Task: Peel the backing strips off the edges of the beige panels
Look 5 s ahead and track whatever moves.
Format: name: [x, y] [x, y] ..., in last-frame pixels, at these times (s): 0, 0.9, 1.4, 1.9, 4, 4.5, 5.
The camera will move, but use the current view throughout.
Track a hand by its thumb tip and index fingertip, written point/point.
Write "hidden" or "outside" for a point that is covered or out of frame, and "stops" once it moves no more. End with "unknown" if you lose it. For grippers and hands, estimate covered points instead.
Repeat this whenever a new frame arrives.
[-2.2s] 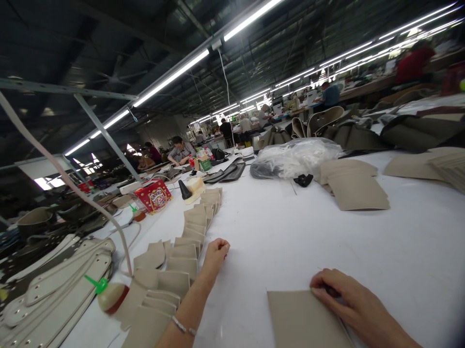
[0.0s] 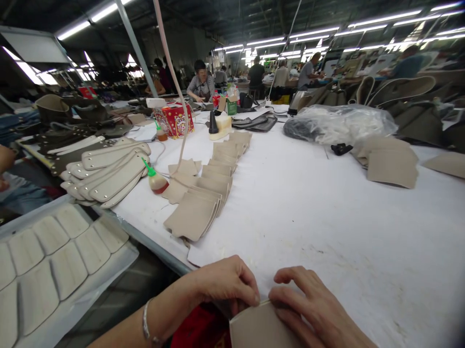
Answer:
beige panel: [262, 331] [269, 338] [262, 334] [268, 341] outside outside outside
left hand: [257, 303]/[256, 308] [267, 305]/[269, 315] [257, 291]/[263, 302] [265, 288]/[269, 307] outside outside outside
right hand: [279, 307]/[269, 305] [273, 302]/[281, 316] [290, 339]/outside [289, 316]/[284, 328] [282, 335]/outside outside outside

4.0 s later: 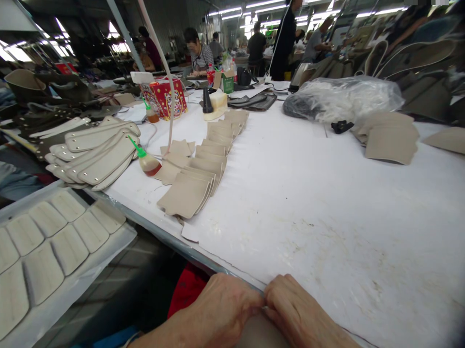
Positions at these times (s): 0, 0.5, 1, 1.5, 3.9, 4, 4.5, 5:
beige panel: [262, 333] [268, 335] [277, 338] [281, 342] hidden [421, 213] stops
beige panel: [183, 195] [183, 195] [183, 195] [183, 195] [198, 193] [202, 192] [201, 187] [207, 189]
bunch of overlapping beige panels: [205, 165] [205, 165] [205, 165] [205, 165] [205, 165] [205, 165] [209, 162] [213, 158]
left hand: [260, 310]/[259, 334] [255, 311]/[242, 323] [266, 310]/[258, 325] [272, 319]/[271, 324] [199, 191]/[187, 182] [201, 188]/[189, 180] [200, 184]/[191, 178] [206, 185]/[194, 180]
right hand: [269, 294]/[276, 320] [286, 313]/[280, 325] [287, 317]/[292, 337] [292, 318]/[289, 335] [267, 190]/[267, 184] [248, 173]/[249, 172] [221, 144]/[223, 145] [224, 148]/[224, 151]

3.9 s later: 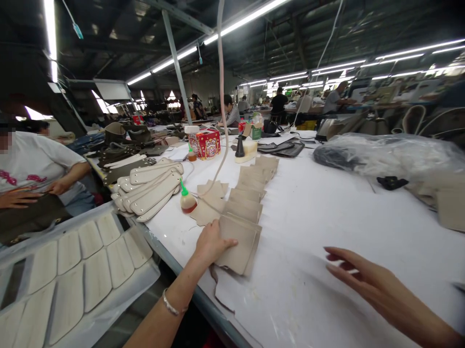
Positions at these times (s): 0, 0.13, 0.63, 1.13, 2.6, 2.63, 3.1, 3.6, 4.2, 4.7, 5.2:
beige panel: [234, 244] [238, 243] [237, 236] [244, 240] outside outside outside outside outside outside outside
bunch of overlapping beige panels: [241, 211] [241, 211] [244, 207] [249, 206] [295, 236] stops
left hand: [234, 240]/[221, 227] [236, 237]/[224, 225] [235, 231]/[225, 222] [241, 234]/[229, 226] outside outside outside outside outside outside outside
right hand: [319, 260]/[316, 249] [293, 232]/[291, 229] [255, 189]/[256, 190] [260, 196]/[259, 198] outside outside outside outside outside outside outside

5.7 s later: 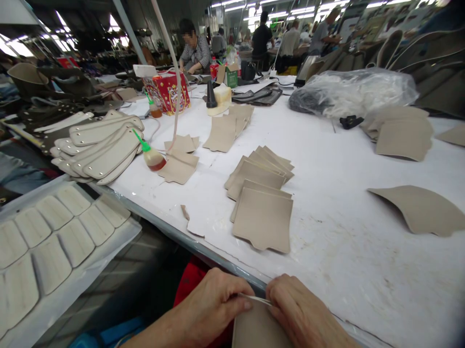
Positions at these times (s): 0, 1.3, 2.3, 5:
beige panel: [258, 327] [276, 337] [285, 339] [434, 205]
beige panel: [263, 218] [263, 218] [263, 218] [284, 273]
left hand: [247, 307]/[254, 319] [263, 310]/[261, 326] [269, 307]/[266, 321] [264, 243]/[270, 251]
right hand: [280, 302]/[274, 316] [289, 316]/[305, 336] [305, 319]/[320, 345] [304, 270]/[300, 277]

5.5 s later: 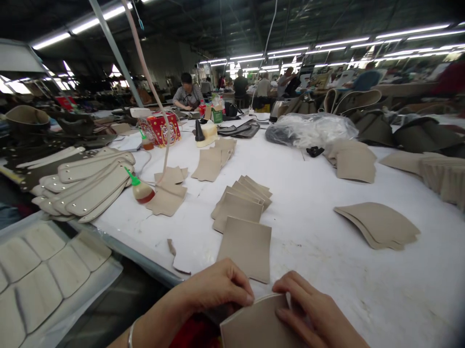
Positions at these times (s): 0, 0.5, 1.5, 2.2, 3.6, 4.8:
beige panel: [258, 326] [245, 339] outside outside outside outside
left hand: [253, 306]/[253, 309] [254, 313]/[250, 317] [254, 317]/[251, 324] [242, 347]/outside outside outside
right hand: [282, 306]/[275, 303] [264, 310]/[257, 315] unknown

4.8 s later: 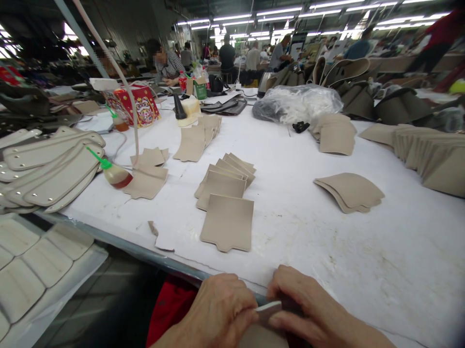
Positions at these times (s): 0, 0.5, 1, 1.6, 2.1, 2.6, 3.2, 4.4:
beige panel: [262, 329] [249, 320] [329, 248] [343, 210] [349, 190] stops
beige panel: [227, 222] [227, 222] [227, 222] [241, 236] [235, 273] [225, 297] [230, 307] [229, 315]
left hand: [254, 317]/[246, 327] [225, 302]/[225, 317] [210, 224]/[207, 210] [225, 222]/[226, 223] [229, 253]/[230, 262] [229, 273]/[228, 279] [228, 282]/[232, 285] [239, 285]/[231, 302]
right hand: [268, 313]/[277, 316] [267, 296]/[279, 321] [358, 232]/[351, 242] [315, 179]/[318, 183] [249, 263]/[258, 271] [244, 275]/[236, 276] [239, 271]/[240, 287] [252, 302]/[256, 318]

